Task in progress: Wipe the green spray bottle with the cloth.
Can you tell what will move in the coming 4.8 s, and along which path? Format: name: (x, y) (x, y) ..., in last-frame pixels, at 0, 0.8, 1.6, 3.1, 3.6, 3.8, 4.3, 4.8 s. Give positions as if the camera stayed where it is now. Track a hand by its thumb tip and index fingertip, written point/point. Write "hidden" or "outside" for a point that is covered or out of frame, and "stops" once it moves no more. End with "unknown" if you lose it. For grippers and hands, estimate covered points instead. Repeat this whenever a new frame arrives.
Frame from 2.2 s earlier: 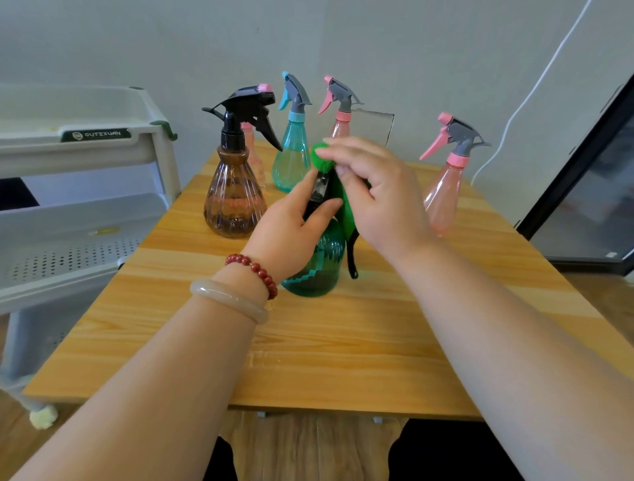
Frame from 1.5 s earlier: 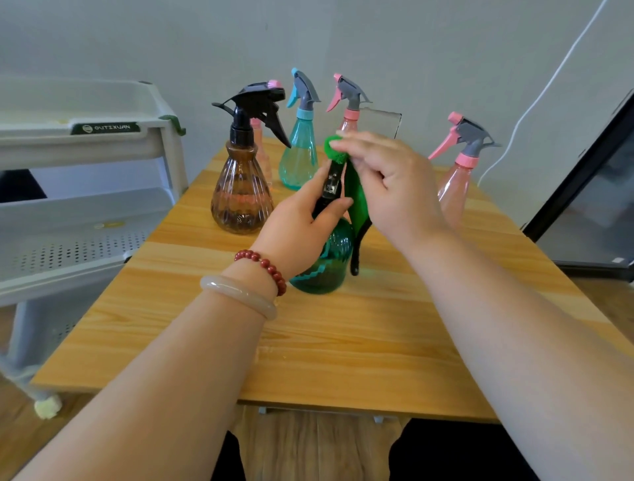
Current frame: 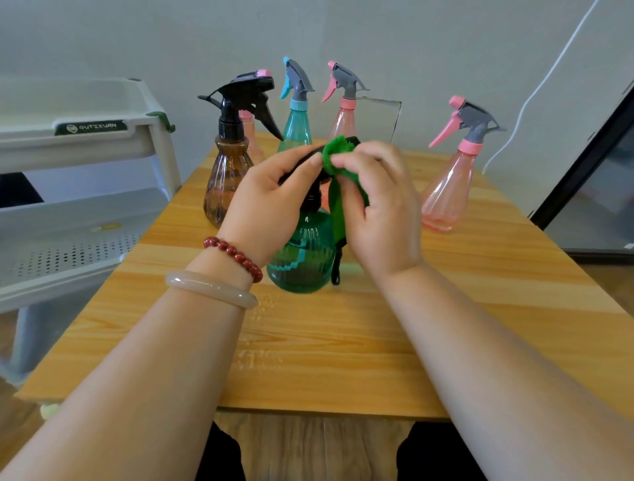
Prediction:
green spray bottle: (303, 241) (308, 239) (308, 239) (316, 230) (316, 231) (313, 231) (313, 229) (315, 234)
green cloth with black trim: (338, 190) (349, 205) (358, 214) (351, 253) (353, 254) (348, 252) (346, 253) (352, 256)
left hand: (317, 155)/(335, 139) (319, 153)/(335, 139) (316, 156)/(326, 159) (335, 236)/(323, 195) (337, 238)/(322, 192) (343, 238)/(323, 198) (335, 236)/(322, 201) (346, 236)/(325, 199)
right hand: (352, 169)/(339, 157) (361, 186)/(348, 180) (371, 186)/(363, 171) (350, 207)/(339, 192) (345, 204)/(336, 196) (341, 208)/(339, 194) (342, 203)/(337, 191) (351, 219)/(337, 205)

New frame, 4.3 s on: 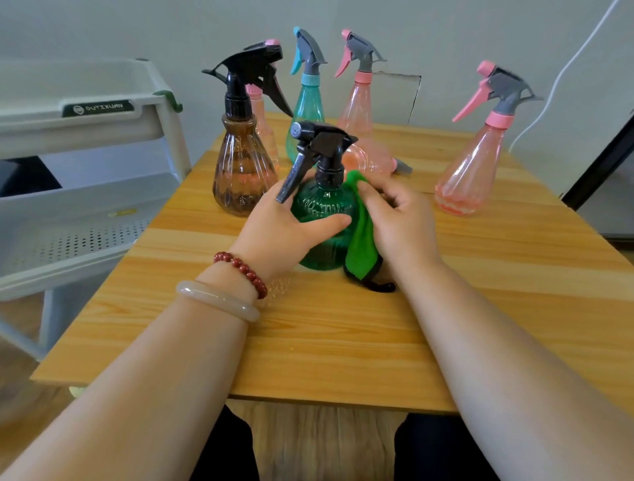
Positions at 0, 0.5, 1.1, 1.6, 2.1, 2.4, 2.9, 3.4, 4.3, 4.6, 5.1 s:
green cloth with black trim: (361, 236) (367, 240) (370, 256) (366, 240) (356, 241) (354, 238) (363, 240) (357, 243) (354, 250) (361, 255) (363, 245)
left hand: (348, 219)/(335, 181) (360, 218)/(338, 179) (367, 221)/(329, 182) (354, 208)/(328, 171) (354, 204)/(323, 169) (344, 201)/(314, 174) (345, 199)/(318, 169) (338, 197)/(330, 173) (360, 217)/(319, 167) (352, 217)/(319, 173) (350, 218)/(317, 170)
right hand: (357, 183)/(350, 170) (366, 200)/(351, 184) (362, 182)/(345, 175) (360, 187)/(352, 174) (354, 184)/(342, 166) (350, 189)/(337, 165) (359, 193)/(346, 170) (360, 183)/(339, 171) (352, 197)/(345, 188) (351, 200)/(347, 203) (357, 189)/(352, 181)

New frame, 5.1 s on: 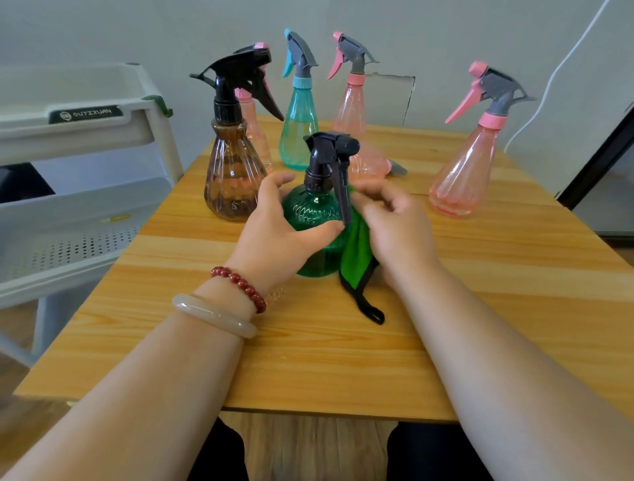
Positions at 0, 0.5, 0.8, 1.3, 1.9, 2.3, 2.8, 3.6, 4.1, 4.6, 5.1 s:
green cloth with black trim: (357, 250) (357, 241) (356, 256) (359, 249) (363, 256) (360, 250) (367, 255) (364, 243) (360, 234) (357, 249) (364, 262)
left hand: (342, 223)/(307, 174) (360, 226)/(319, 179) (345, 220)/(314, 175) (357, 228)/(323, 179) (352, 231)/(318, 180) (359, 232)/(315, 184) (366, 229)/(324, 186) (349, 231)/(316, 181) (348, 220)/(321, 176) (351, 226)/(315, 179) (345, 226)/(321, 184)
right hand: (349, 193)/(344, 185) (349, 181)/(348, 170) (347, 201)/(341, 197) (349, 194)/(342, 186) (348, 197)/(339, 193) (349, 189)/(340, 179) (351, 199)/(341, 195) (346, 186)/(342, 174) (351, 183)/(348, 169) (344, 196)/(338, 189) (352, 209)/(338, 203)

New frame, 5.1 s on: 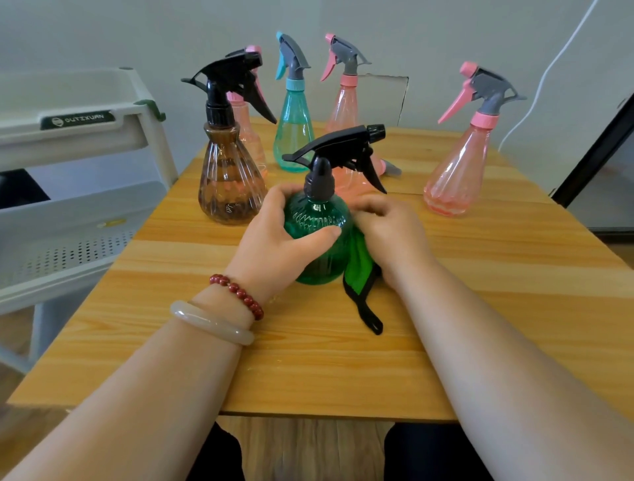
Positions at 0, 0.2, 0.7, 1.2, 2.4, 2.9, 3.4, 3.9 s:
green spray bottle: (317, 222) (317, 221) (312, 220) (320, 223) (318, 222) (311, 213) (306, 210) (315, 213)
green cloth with black trim: (359, 263) (360, 250) (356, 266) (366, 236) (361, 248) (354, 229) (352, 232) (358, 256)
left hand: (338, 228)/(314, 187) (339, 227)/(317, 186) (343, 233)/(298, 175) (347, 241)/(310, 180) (357, 246)/(306, 176) (333, 208)/(310, 194) (319, 200)/(305, 192) (332, 209)/(313, 192)
right hand: (346, 210)/(332, 205) (344, 197)/(334, 188) (342, 217)/(333, 218) (351, 188)/(346, 181) (347, 198)/(339, 194) (348, 180)/(342, 168) (343, 184)/(336, 179) (347, 191)/(339, 184)

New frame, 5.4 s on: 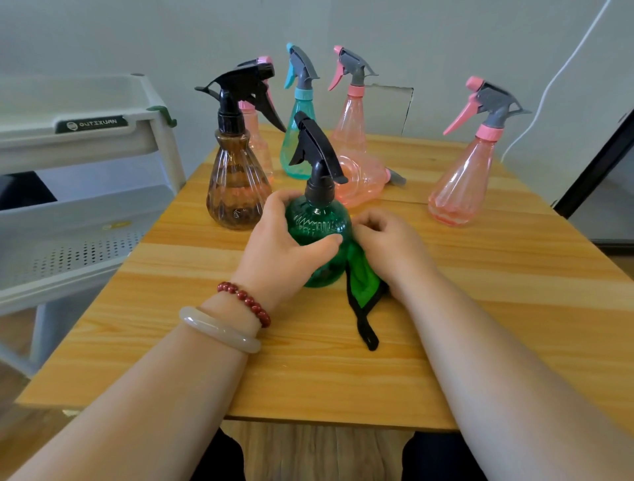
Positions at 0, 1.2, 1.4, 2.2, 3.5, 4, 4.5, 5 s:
green spray bottle: (318, 227) (318, 224) (317, 224) (302, 216) (309, 220) (305, 213) (318, 196) (307, 195)
green cloth with black trim: (364, 278) (362, 271) (361, 255) (321, 201) (343, 221) (344, 227) (352, 247) (343, 252)
left hand: (340, 235)/(308, 192) (337, 231)/(310, 190) (341, 232)/(312, 188) (301, 195)/(309, 199) (301, 191)/(301, 196) (297, 187)/(302, 194) (306, 177)/(318, 182) (317, 181)/(299, 182)
right hand: (348, 225)/(340, 228) (346, 222)/(341, 222) (351, 209)/(350, 205) (333, 210)/(320, 176) (332, 210)/(326, 210) (332, 204)/(323, 182) (353, 191)/(348, 168) (346, 195)/(342, 172)

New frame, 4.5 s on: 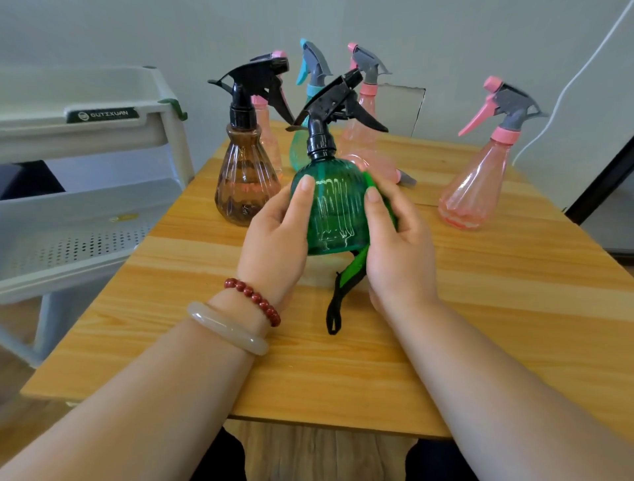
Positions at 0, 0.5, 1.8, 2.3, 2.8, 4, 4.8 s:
green cloth with black trim: (363, 248) (354, 253) (352, 253) (367, 243) (361, 245) (351, 262) (356, 250)
left hand: (320, 175)/(330, 180) (330, 179)/(311, 180) (323, 185)/(303, 153) (316, 178)/(311, 170) (324, 185)/(335, 180) (329, 189)/(308, 152) (304, 182)/(300, 150)
right hand: (366, 191)/(361, 167) (360, 194)/(356, 171) (362, 198)/(350, 166) (378, 193)/(375, 159) (374, 193)/(362, 162) (360, 199)/(350, 165) (366, 190)/(355, 159)

